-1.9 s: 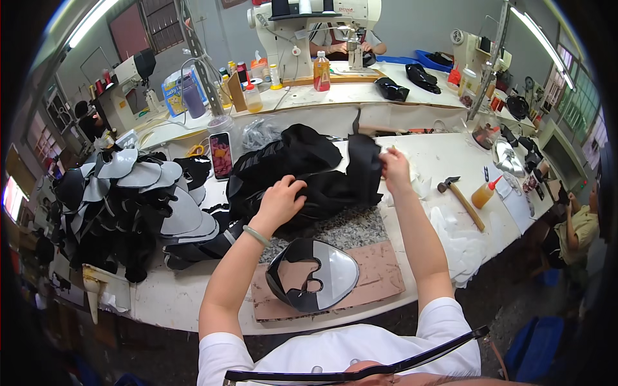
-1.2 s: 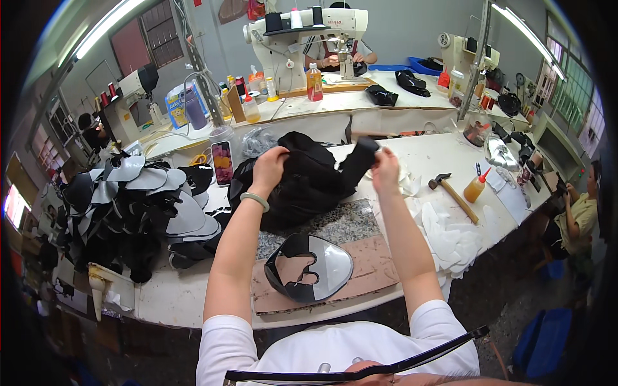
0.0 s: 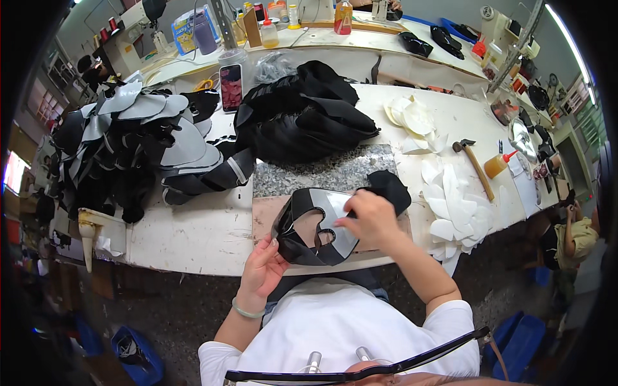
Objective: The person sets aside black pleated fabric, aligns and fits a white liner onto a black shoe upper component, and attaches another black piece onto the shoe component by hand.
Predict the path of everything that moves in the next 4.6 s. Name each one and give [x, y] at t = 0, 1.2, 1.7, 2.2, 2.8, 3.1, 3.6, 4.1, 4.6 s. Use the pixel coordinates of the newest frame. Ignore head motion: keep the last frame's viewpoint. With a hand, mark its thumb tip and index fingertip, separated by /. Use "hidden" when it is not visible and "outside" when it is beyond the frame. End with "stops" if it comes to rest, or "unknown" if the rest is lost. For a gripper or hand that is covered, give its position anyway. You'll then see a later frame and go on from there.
glossy black shoe upper with grey inside: [315, 227] [383, 206] [396, 208] [394, 213] [394, 211] [393, 210] [393, 211] [387, 216] [383, 216]
left hand: [276, 244]/[282, 231] [356, 217]/[367, 222] [378, 218]/[384, 224] [384, 218]/[393, 220] [386, 229]/[394, 233] [384, 230]/[393, 233] [387, 234]/[392, 237] [387, 264]/[391, 246] [381, 260]/[382, 240]
right hand: [338, 223]/[352, 212] [403, 223]/[391, 210] [415, 248]/[411, 221] [404, 262]/[407, 227] [409, 252]/[418, 222] [407, 250]/[415, 222] [406, 251]/[414, 224] [399, 263]/[408, 236] [391, 266]/[409, 227]

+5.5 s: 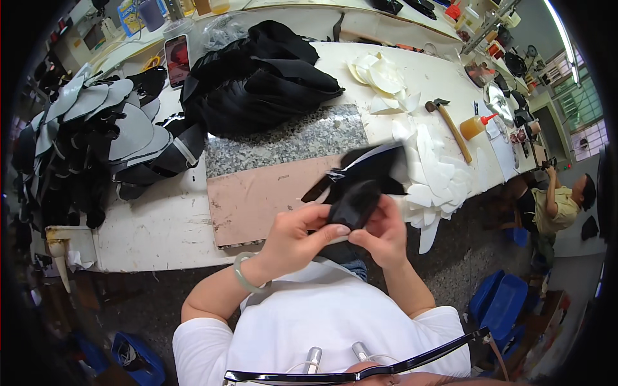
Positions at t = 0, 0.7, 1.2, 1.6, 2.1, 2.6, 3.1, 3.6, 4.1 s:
glossy black shoe upper with grey inside: [359, 183] [343, 181] [326, 164] [301, 173] [283, 172] [300, 171] [330, 215] [307, 175] [294, 187]
black fabric lining strip: hidden hidden hidden hidden hidden hidden [337, 182] [350, 211] [321, 218]
left hand: [341, 237]/[344, 222] [338, 235]/[334, 231] [317, 222]/[314, 216] [296, 215]/[300, 216] [268, 198]/[285, 197] [274, 209]/[285, 199] [307, 260]/[310, 249] [258, 181]/[271, 179] [260, 188]/[261, 162]
right hand: [351, 238]/[367, 200] [359, 216]/[359, 188] [338, 216]/[341, 185] [321, 214]/[316, 196] [303, 210]/[297, 201] [313, 223]/[313, 212] [346, 247]/[351, 214] [304, 187]/[307, 179] [296, 180]/[303, 167]

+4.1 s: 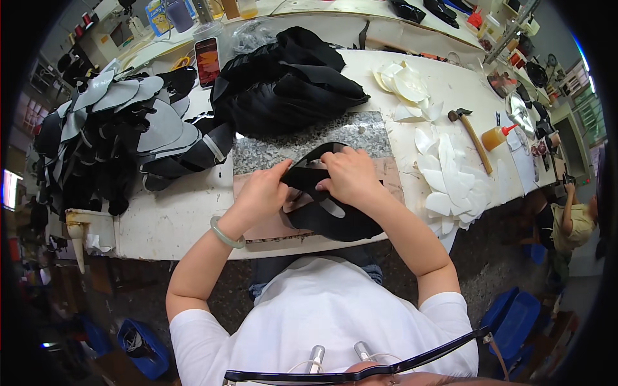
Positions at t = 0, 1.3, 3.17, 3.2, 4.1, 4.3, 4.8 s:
glossy black shoe upper with grey inside: [319, 188] [306, 197] [296, 196] [294, 196] [294, 201] [296, 203] [294, 213]
black fabric lining strip: [343, 220] [334, 207] [285, 178] [282, 183] [299, 201] [302, 196] [296, 206]
left hand: [286, 187]/[289, 162] [326, 162]/[347, 150] [276, 225]/[265, 197] [284, 232]/[274, 206] [280, 181]/[279, 186] [278, 218]/[284, 205] [278, 228]/[288, 220]
right hand: [321, 182]/[328, 169] [331, 214]/[318, 203] [326, 167]/[296, 172] [328, 166]/[295, 169] [326, 192]/[327, 180] [331, 189]/[324, 173] [309, 205]/[320, 190]

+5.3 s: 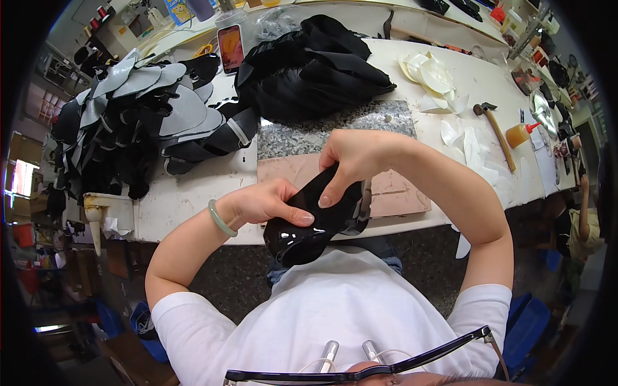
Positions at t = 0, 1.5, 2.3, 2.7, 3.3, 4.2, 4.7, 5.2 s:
glossy black shoe upper with grey inside: [311, 220] [311, 191] [308, 173] [299, 180] [302, 190] [304, 193] [297, 169] [308, 189]
black fabric lining strip: [323, 201] [318, 198] [291, 174] [287, 181] [312, 191] [305, 197] [313, 198] [312, 204]
left hand: [311, 221]/[311, 222] [315, 217]/[296, 186] [282, 179]/[272, 158] [271, 159]/[270, 143] [270, 181]/[280, 162] [278, 185]/[281, 177] [281, 189]/[296, 171] [312, 216]/[316, 205]
right hand: [328, 205]/[335, 192] [336, 209]/[330, 197] [307, 165]/[307, 160] [296, 161]/[291, 155] [294, 159]/[296, 151] [296, 165]/[289, 154] [316, 168]/[301, 154] [332, 224]/[336, 222]

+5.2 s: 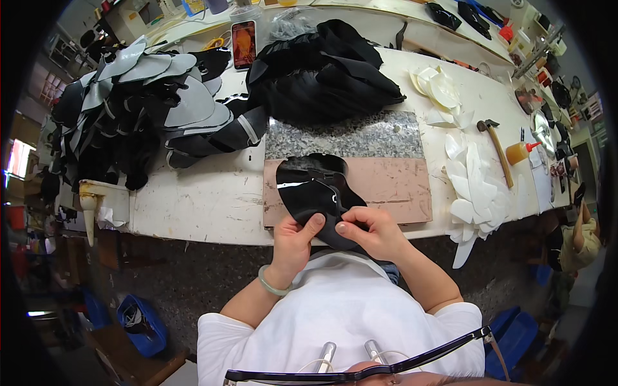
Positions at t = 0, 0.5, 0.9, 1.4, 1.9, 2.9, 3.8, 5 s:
glossy black shoe upper with grey inside: [317, 193] [324, 196] [332, 188] [330, 217] [322, 186] [343, 167] [307, 180] [300, 190]
black fabric lining strip: [321, 207] [324, 215] [328, 214] [330, 227] [322, 201] [342, 183] [312, 190] [305, 206]
left hand: [319, 219]/[324, 209] [331, 235]/[337, 221] [331, 237]/[336, 225] [316, 239]/[325, 228] [325, 220]/[328, 205] [326, 166]/[332, 158] [291, 168]/[290, 165] [301, 190]/[292, 179]
right hand: [339, 229]/[342, 227] [342, 238]/[353, 238] [357, 229]/[364, 214] [352, 205]/[351, 199] [346, 235]/[352, 220] [354, 154]/[360, 171] [330, 205]/[341, 205] [318, 202]/[320, 203]

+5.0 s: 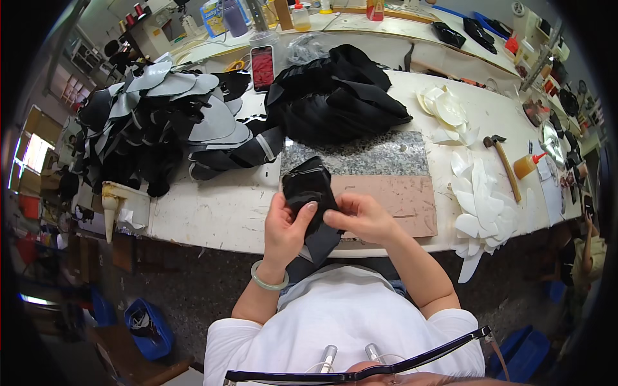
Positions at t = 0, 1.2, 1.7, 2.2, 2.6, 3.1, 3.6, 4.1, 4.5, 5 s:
glossy black shoe upper with grey inside: [311, 203] [338, 210] [342, 210] [359, 216] [358, 215] [358, 217] [349, 219] [341, 236] stops
black fabric lining strip: [315, 217] [344, 217] [345, 216] [351, 221] [343, 197] [330, 206] [331, 218] [333, 239] stops
left hand: [312, 202]/[303, 192] [325, 190]/[342, 171] [326, 197]/[338, 196] [332, 205]/[335, 196] [316, 201]/[325, 190] [320, 209]/[323, 208] [317, 239]/[327, 233] [322, 262]/[329, 254] [326, 262]/[334, 255] [326, 269]/[328, 263]
right hand: [327, 214]/[329, 215] [366, 228]/[366, 205] [376, 202]/[368, 192] [383, 220]/[380, 186] [358, 213]/[354, 199] [336, 211]/[348, 201] [341, 246]/[339, 239] [328, 231]/[328, 223] [330, 229]/[331, 219] [332, 229]/[333, 212]

